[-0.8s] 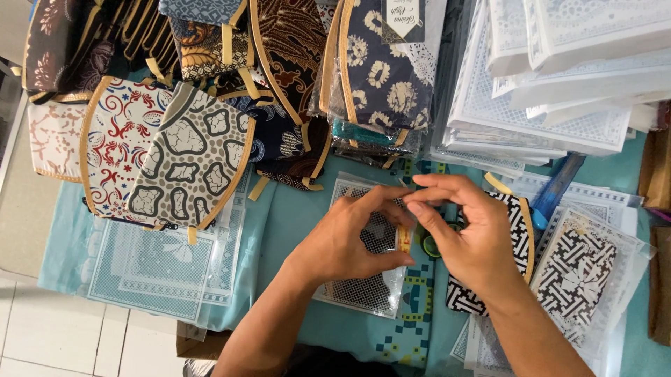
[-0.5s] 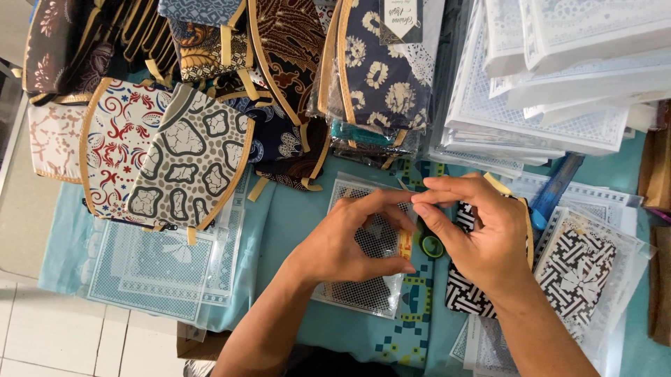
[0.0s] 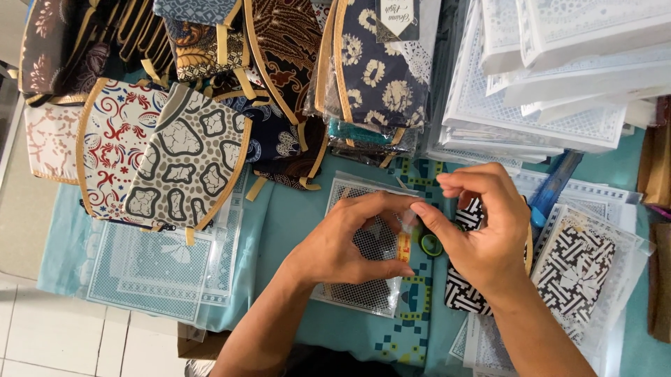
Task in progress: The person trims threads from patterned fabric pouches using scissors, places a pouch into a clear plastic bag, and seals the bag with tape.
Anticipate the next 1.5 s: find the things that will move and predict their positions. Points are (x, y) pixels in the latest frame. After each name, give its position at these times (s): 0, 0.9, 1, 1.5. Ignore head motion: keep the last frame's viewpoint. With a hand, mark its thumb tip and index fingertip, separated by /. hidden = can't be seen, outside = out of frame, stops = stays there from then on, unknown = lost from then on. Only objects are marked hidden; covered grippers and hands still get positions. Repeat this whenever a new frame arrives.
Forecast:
small roll of clear tape with yellow core: (404, 246) (391, 236) stops
green and black scissors: (429, 232) (429, 232) (429, 232) (445, 214)
left hand: (414, 278)/(423, 203) (402, 250)/(409, 189) stops
right hand: (419, 197)/(443, 177) (431, 218)/(444, 194) (424, 234)/(443, 204) (476, 240)/(466, 220)

